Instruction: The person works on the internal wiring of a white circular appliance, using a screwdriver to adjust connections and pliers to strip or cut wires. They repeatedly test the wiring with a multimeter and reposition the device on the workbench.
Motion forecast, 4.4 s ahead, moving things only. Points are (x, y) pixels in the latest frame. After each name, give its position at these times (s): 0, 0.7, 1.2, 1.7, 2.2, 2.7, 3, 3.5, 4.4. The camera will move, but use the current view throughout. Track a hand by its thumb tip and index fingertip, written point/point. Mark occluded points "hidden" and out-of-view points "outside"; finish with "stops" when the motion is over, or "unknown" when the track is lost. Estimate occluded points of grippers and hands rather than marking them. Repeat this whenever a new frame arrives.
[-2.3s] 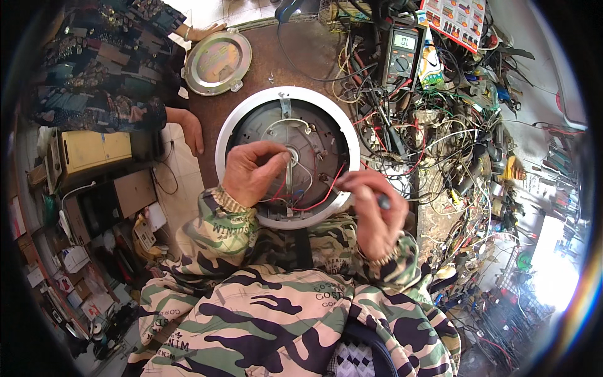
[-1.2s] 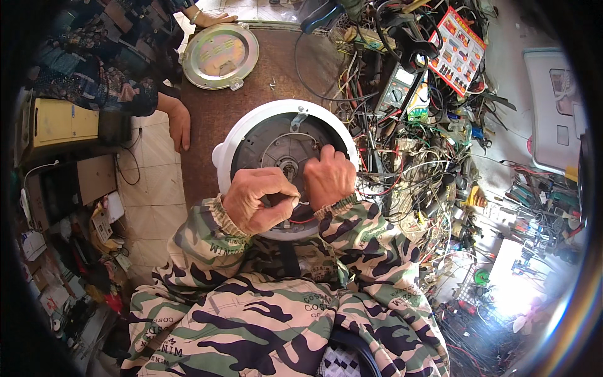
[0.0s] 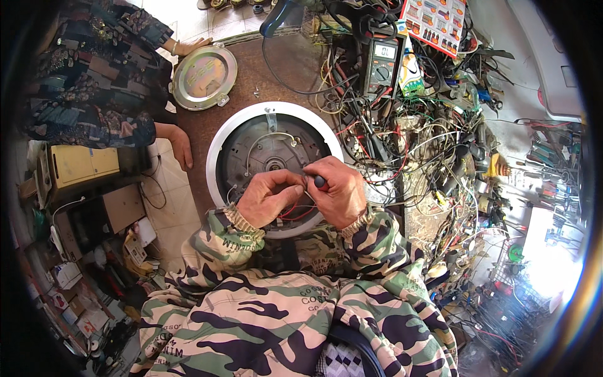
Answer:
red and black screwdriver: (319, 183) (325, 176) (327, 173) (332, 175) (367, 174) (410, 176) (416, 177) (478, 160) outside
left hand: (299, 190)/(304, 188) (301, 188)/(306, 186) (304, 190)/(308, 187) (300, 185)/(303, 183) (302, 187)/(305, 184) (300, 186)/(302, 185) (302, 185)/(304, 185) (311, 184)/(314, 183) (318, 185)/(319, 179)
right hand: (308, 181)/(308, 170) (308, 176)/(309, 170) (308, 174)/(309, 172) (310, 174)/(311, 169) (341, 164)/(340, 161) (383, 142)/(398, 138) (392, 129)/(411, 125) (379, 24)/(437, 5) unknown

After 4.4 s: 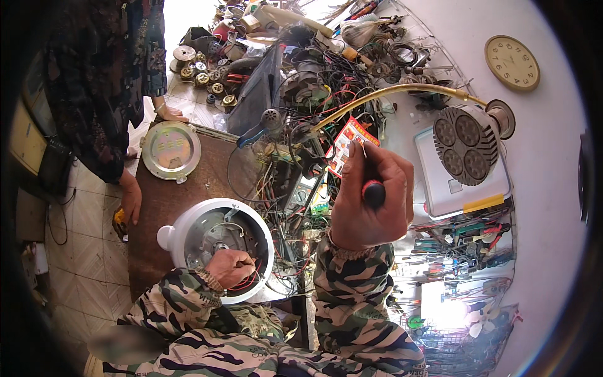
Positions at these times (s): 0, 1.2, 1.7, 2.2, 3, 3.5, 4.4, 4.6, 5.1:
red and black screwdriver: (373, 193) (382, 174) hidden hidden (288, 305) (386, 275) (272, 300) (291, 291) (271, 276)
right hand: (353, 145)/(367, 147) (356, 130)/(369, 129) (430, 227)/(443, 227) (420, 284)/(434, 280) (270, 293)/(275, 286) (369, 255)/(384, 240) (259, 294)/(261, 289) (275, 283)/(278, 276) (259, 269)/(263, 260)

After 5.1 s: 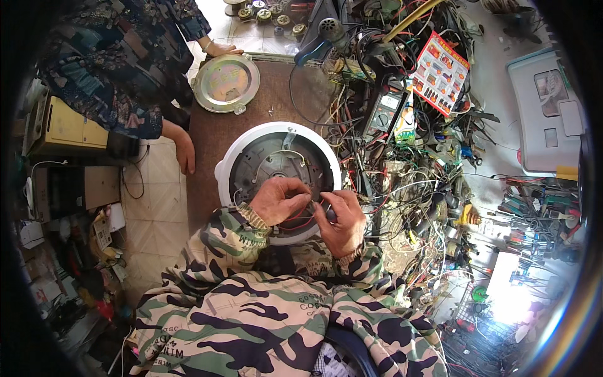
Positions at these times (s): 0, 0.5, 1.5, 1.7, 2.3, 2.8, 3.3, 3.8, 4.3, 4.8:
red and black screwdriver: (331, 215) (327, 211) (333, 209) (333, 209) (341, 207) (361, 225) (385, 204) (435, 253) (335, 177) (411, 198)
right hand: (318, 206)/(324, 195) (315, 203)/(317, 195) (319, 203)/(321, 198) (319, 204)/(322, 199) (324, 199)/(329, 194) (336, 201)/(347, 194) (363, 195)/(375, 178) (394, 211)/(414, 197) (325, 175)/(328, 168) (364, 147)/(387, 136)

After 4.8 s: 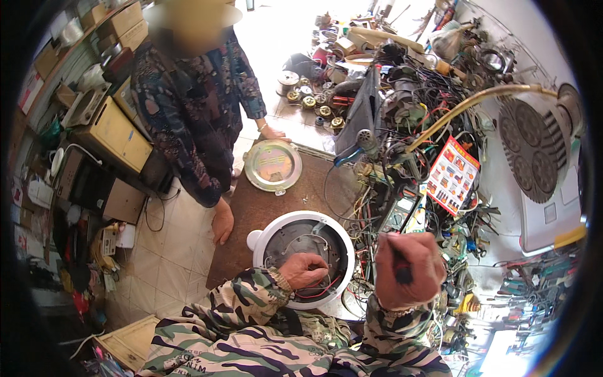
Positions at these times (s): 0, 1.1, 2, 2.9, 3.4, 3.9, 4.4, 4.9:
red and black screwdriver: (402, 272) (397, 218) (407, 238) (399, 255) (391, 294) (346, 284) (339, 291) (338, 289)
right hand: (377, 239)/(391, 234) (367, 184)/(393, 166) (382, 203)/(412, 183) (374, 227)/(403, 201) (356, 263)/(376, 255) (338, 277)/(344, 270) (331, 282)/(335, 276) (333, 280)/(335, 275)

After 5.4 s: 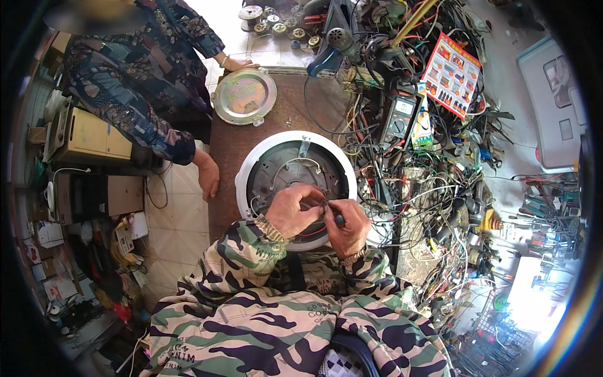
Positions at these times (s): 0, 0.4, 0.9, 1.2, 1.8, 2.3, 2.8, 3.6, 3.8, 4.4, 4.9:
red and black screwdriver: (338, 219) (337, 220) (335, 219) (334, 220) (325, 225) (350, 238) (310, 242) (340, 213) (338, 213) hidden hidden
white sleeved wire: hidden hidden hidden hidden (302, 220) (298, 215) (273, 226) (271, 233) (271, 235) stops
left hand: (321, 210)/(320, 197) (316, 207)/(316, 200) (316, 207)/(315, 201) (317, 206)/(317, 203) (308, 205)/(306, 204) (282, 207)/(283, 207) (257, 218)/(258, 217) (255, 226)/(255, 224) (256, 228)/(255, 226) (262, 230)/(256, 227) (260, 232)/(256, 227)
right hand: (329, 209)/(332, 202) (328, 209)/(332, 203) (327, 210)/(330, 205) (325, 212)/(329, 207) (319, 217)/(325, 209) (343, 234)/(349, 223) (303, 245)/(323, 213) (333, 215)/(344, 210) (332, 211)/(344, 206) (345, 165)/(356, 150) (338, 193)/(341, 174)

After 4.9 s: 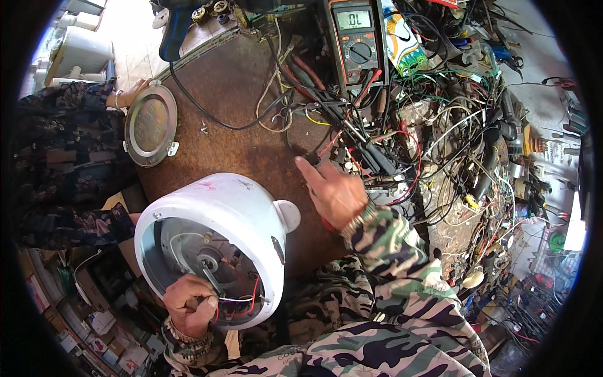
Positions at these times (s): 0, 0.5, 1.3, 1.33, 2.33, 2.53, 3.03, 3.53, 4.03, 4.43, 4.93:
white round rice cooker body: (211, 250) (211, 250) (195, 269) (190, 275) (221, 255) stops
red and black screwdriver: hidden (350, 231) hidden hidden (301, 276) (353, 211) (396, 188) (430, 167) (394, 156) (363, 148) (323, 139)
white sleeved wire: (235, 300) (232, 299) (184, 307) (182, 315) (212, 285) (208, 285) (210, 288) (206, 289) (210, 292) (213, 290) (215, 292)
bunch of red and black test leads and cables: (374, 155) (374, 155) (374, 155) (374, 155) (374, 155) (374, 155) (393, 139) (419, 145) (378, 138) stops
small metal scissors: (288, 110) (288, 110) (288, 110) (288, 110) (288, 110) (288, 110) (288, 110) (288, 110) (288, 110) (288, 110) (295, 134)
left hand: (215, 299)/(209, 294) (211, 300)/(205, 296) (155, 312)/(155, 313) (153, 320)/(153, 322) (178, 295)/(175, 290) (176, 293)/(173, 289) (174, 294)/(172, 292) (170, 293)/(170, 296) (176, 296)/(174, 296) (180, 296)/(179, 297) (181, 294)/(182, 297)
right hand: (315, 186)/(306, 161) (335, 231)/(346, 215) (239, 311)/(252, 264) (236, 318)/(245, 272) (278, 280)/(294, 235) (334, 208)/(351, 190) (385, 145)/(403, 133) (420, 158)/(435, 146) (320, 178)/(335, 160) (311, 140)/(322, 109) (322, 138)/(323, 124)

